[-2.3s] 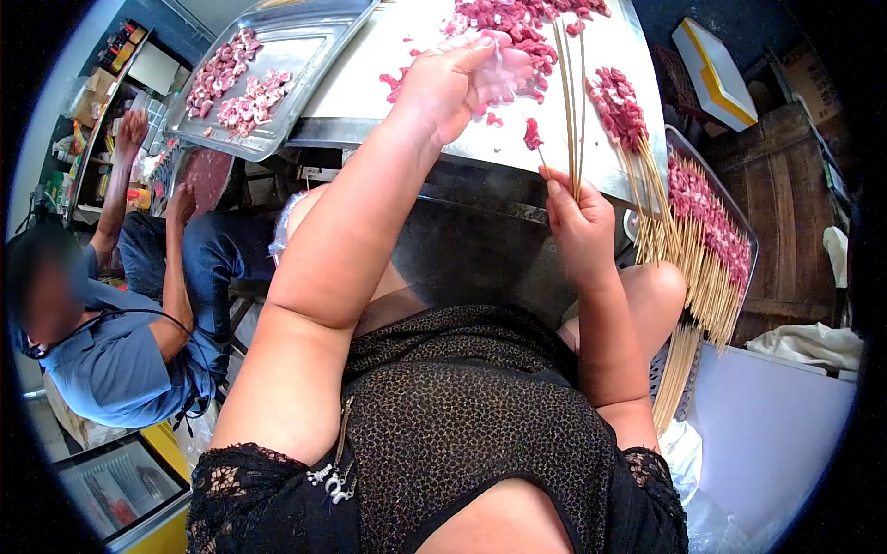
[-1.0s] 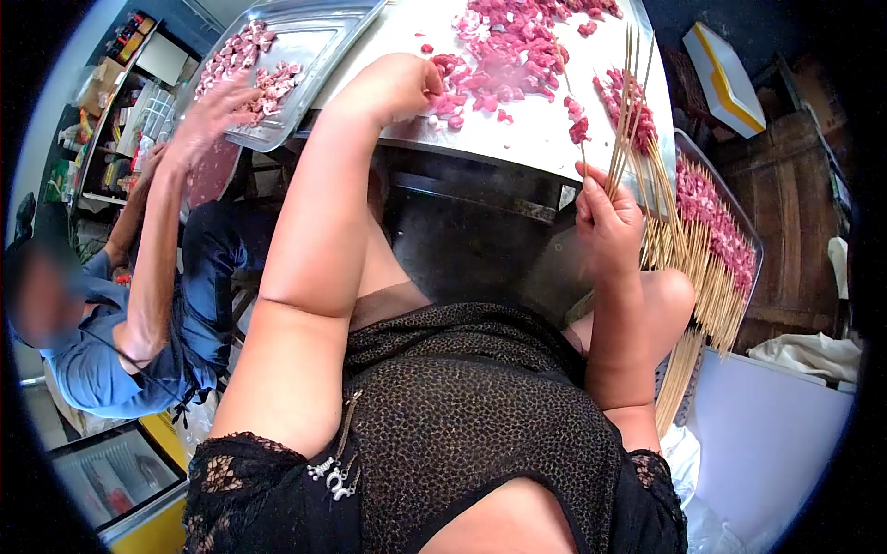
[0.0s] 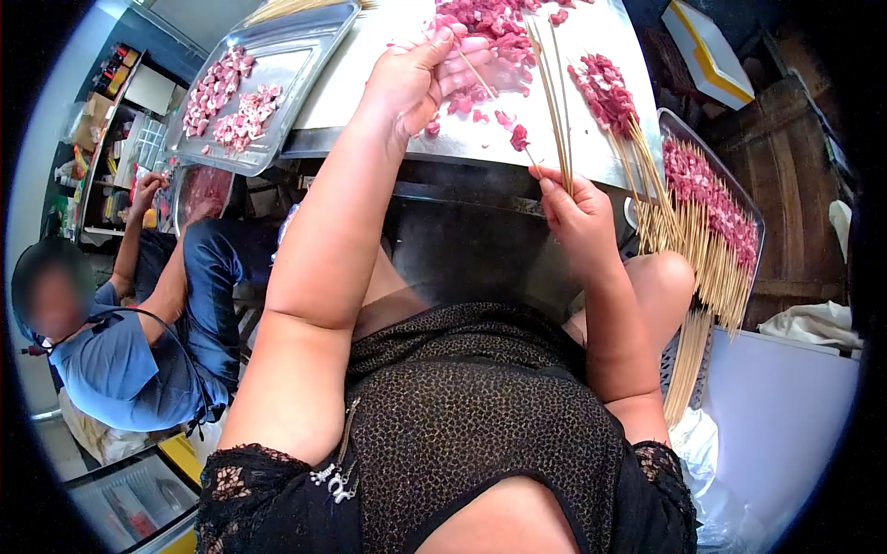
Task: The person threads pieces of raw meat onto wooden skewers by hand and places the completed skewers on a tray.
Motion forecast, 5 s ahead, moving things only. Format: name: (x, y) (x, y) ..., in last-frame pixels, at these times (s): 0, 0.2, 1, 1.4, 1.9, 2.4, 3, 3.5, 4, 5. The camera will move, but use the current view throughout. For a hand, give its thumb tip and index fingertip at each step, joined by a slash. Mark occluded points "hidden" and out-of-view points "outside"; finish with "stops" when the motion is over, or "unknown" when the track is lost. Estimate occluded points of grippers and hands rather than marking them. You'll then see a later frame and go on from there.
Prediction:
bunch of bare wooden skewers: (559, 118) (563, 116) (576, 104) (567, 112) (562, 111) (575, 112) (530, 109) (588, 116) (561, 124) (583, 143)
wooden meat skewer: (504, 118) (508, 118) (523, 111) (519, 121) (514, 118) (527, 119) (484, 119) (514, 91) (487, 105) (500, 114)
piece of raw meat: (449, 30) (458, 43) (481, 40) (475, 47) (482, 52) (517, 103) hidden hidden hidden hidden
left hand: (449, 33)/(469, 37) (461, 38)/(480, 44) (478, 44)/(498, 45) (466, 43)/(485, 42) (474, 48)/(492, 51) (507, 70)/(518, 73) (444, 33)/(480, 51) (396, 17)/(452, 30) (458, 38)/(491, 44) (479, 121)/(475, 117)
right hand: (544, 183)/(532, 173) (549, 183)/(536, 172) (558, 175)/(547, 162) (557, 184)/(546, 173) (546, 180)/(535, 169) (552, 174)/(538, 162) (521, 188)/(511, 171) (555, 192)/(549, 174) (542, 201)/(533, 184) unknown

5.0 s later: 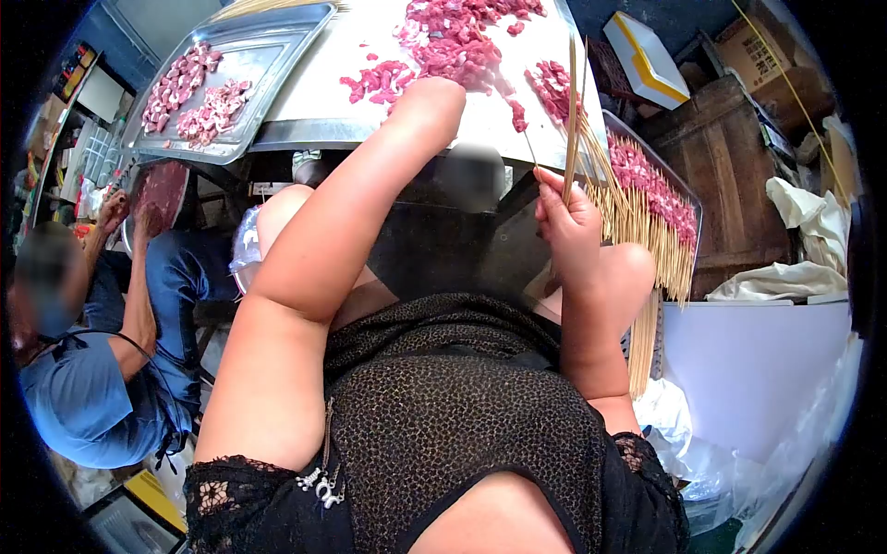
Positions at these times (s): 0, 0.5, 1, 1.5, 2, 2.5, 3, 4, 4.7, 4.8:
bunch of bare wooden skewers: (549, 130) (559, 138) (551, 135) (560, 136) (562, 128) (552, 133) (570, 133) (539, 86) (536, 108) (542, 107)
wooden meat skewer: (477, 105) (482, 109) (479, 108) (489, 114) (485, 108) (484, 109) (507, 93) hidden hidden hidden
piece of raw meat: hidden (435, 31) (438, 37) (456, 50) (467, 71) hidden hidden hidden hidden hidden
piece of raw meat: hidden hidden hidden hidden hidden hidden hidden (396, 82) (448, 45) (450, 46)
left hand: (449, 115)/(444, 112) (425, 29)/(435, 19) (427, 37)/(441, 28) (442, 50)/(458, 47) (460, 51)/(487, 61) (464, 43)/(491, 55) (444, 33)/(477, 49) (392, 89)/(383, 91) (447, 51)/(442, 44) (449, 48)/(443, 36)

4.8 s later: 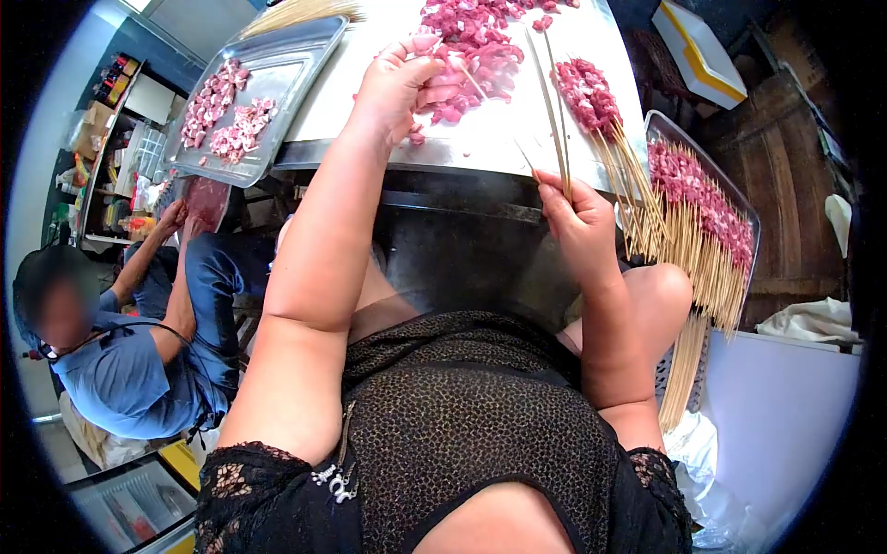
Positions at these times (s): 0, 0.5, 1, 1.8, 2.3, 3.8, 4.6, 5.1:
bunch of bare wooden skewers: (557, 118) (547, 120) (543, 117) (552, 110) (533, 116) stops
wooden meat skewer: (500, 116) (491, 119) (491, 117) (493, 115) (479, 119) stops
piece of raw meat: (446, 55) (441, 53) (449, 58) (444, 57) (428, 57) (443, 55) (439, 48) (443, 55)
left hand: (443, 60)/(439, 45) (432, 49)/(431, 38) (439, 53)/(442, 43) (454, 72)/(453, 69) (422, 46)/(444, 53) (437, 51)/(462, 54) stops
right hand: (547, 188)/(536, 177) (540, 191)/(532, 176) (538, 189)/(533, 174) (537, 187)/(530, 171) (528, 187)/(521, 174) (529, 184)/(522, 170) (528, 184)/(518, 173) (522, 184)/(514, 172)

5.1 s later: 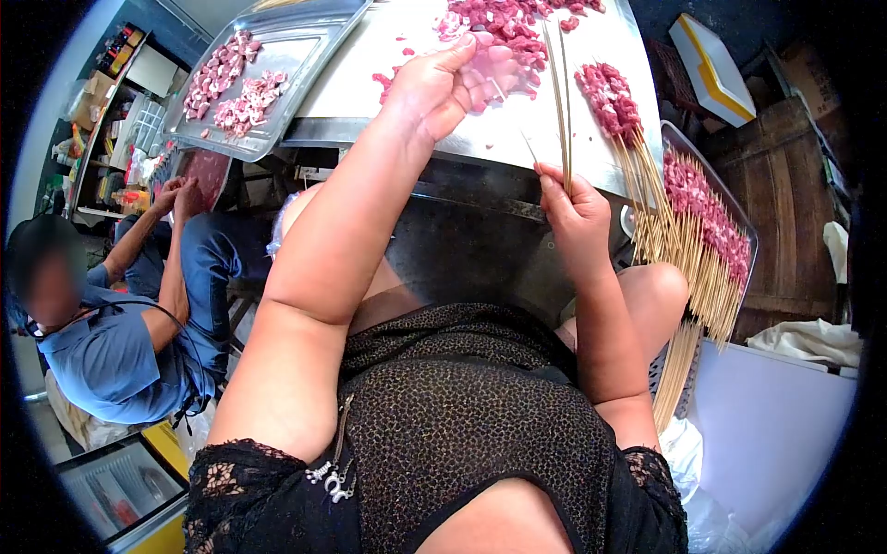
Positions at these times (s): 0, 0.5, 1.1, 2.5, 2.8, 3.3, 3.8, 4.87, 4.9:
bunch of bare wooden skewers: (563, 111) (569, 113) (574, 112) (561, 101) (546, 103) (558, 108) (550, 96) stops
wooden meat skewer: (511, 114) (515, 114) (515, 116) (500, 99) (488, 106) (497, 107) stops
piece of raw meat: (480, 43) (495, 50) (499, 66) hidden hidden hidden hidden hidden hidden
piece of fatty meat: hidden hidden hidden (427, 42) (444, 37) (456, 37) (464, 42) (472, 54) (476, 60)
left hand: (469, 37)/(492, 42) (482, 44)/(507, 47) (490, 48)/(508, 51) (417, 38)/(432, 45) (434, 30)/(454, 34) (448, 34)/(468, 36) (457, 40)/(476, 45) (462, 46)/(484, 50) (465, 48)/(487, 51)

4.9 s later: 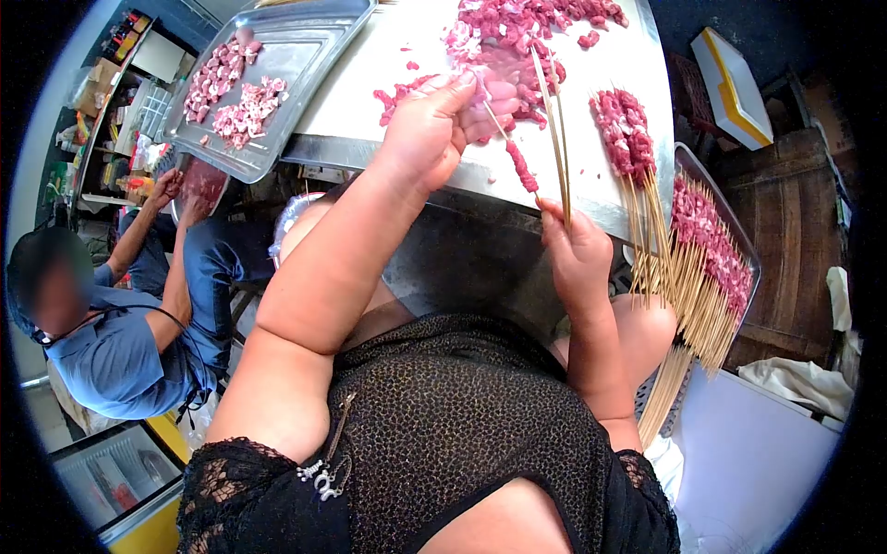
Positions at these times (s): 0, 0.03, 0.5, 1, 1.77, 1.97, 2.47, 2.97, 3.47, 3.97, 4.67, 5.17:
bunch of bare wooden skewers: (557, 138) (558, 140) (610, 140) (601, 141) (560, 142) (558, 142) (561, 140) (571, 142) (568, 141) (556, 140) (570, 143) (566, 142)
wooden meat skewer: (507, 140) (507, 141) (540, 115) (533, 115) (500, 136) (498, 136) (503, 135) (507, 136) (507, 130) (494, 133) (502, 130) (501, 130)
piece of raw meat: hidden hidden hidden (430, 94) (463, 69) (454, 62) (467, 69) (478, 78) (487, 95) hidden hidden hidden
left hand: (466, 77)/(491, 80) (470, 79)/(495, 82) (473, 89)/(477, 81) (424, 103)/(417, 103) (454, 68)/(472, 69) (443, 57)/(463, 63) (456, 68)/(478, 67) (468, 73)/(493, 78) (474, 73)/(497, 71) (454, 65)/(465, 56) (434, 53)/(450, 47) (437, 57)/(453, 51)
right hand: (550, 215)/(546, 200) (548, 216)/(545, 201) (570, 209)/(563, 191) (566, 212)/(560, 194) (545, 218)/(538, 203) (544, 220)/(537, 205) (546, 217)/(540, 203) (546, 220)/(538, 205) (546, 213)/(542, 195) (547, 219)/(541, 202) stops

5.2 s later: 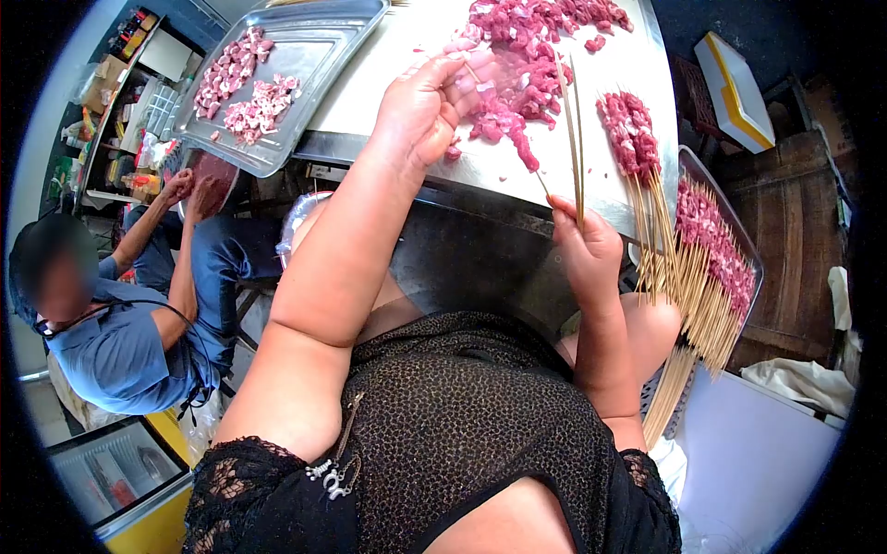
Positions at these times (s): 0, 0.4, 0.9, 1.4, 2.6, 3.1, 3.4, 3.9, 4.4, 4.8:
bunch of bare wooden skewers: (575, 141) (575, 142) (581, 142) (546, 143) (594, 106) (556, 129) (571, 127) (570, 137) (557, 139) (559, 139)
wooden meat skewer: hidden hidden hidden hidden hidden (539, 126) (540, 127) (517, 135) (512, 140) (518, 142)
piece of raw meat: hidden hidden hidden hidden (407, 104) (460, 64) (473, 61) (451, 57) (468, 71) (480, 72)
left hand: (453, 57)/(468, 52) (469, 64)/(490, 61) (507, 85)/(529, 90) (501, 82)/(517, 97) (406, 119)/(386, 121) (448, 63)/(456, 58) (468, 76)/(481, 42) (446, 52)/(464, 57) (466, 66)/(470, 61) (472, 67)/(473, 56)
right hand: (560, 215)/(554, 200) (558, 216)/(552, 200) (558, 213)/(551, 196) (526, 221)/(517, 204) (588, 192)/(564, 185) (563, 209)/(550, 218) (569, 211)/(556, 210) (556, 213)/(549, 200) stops

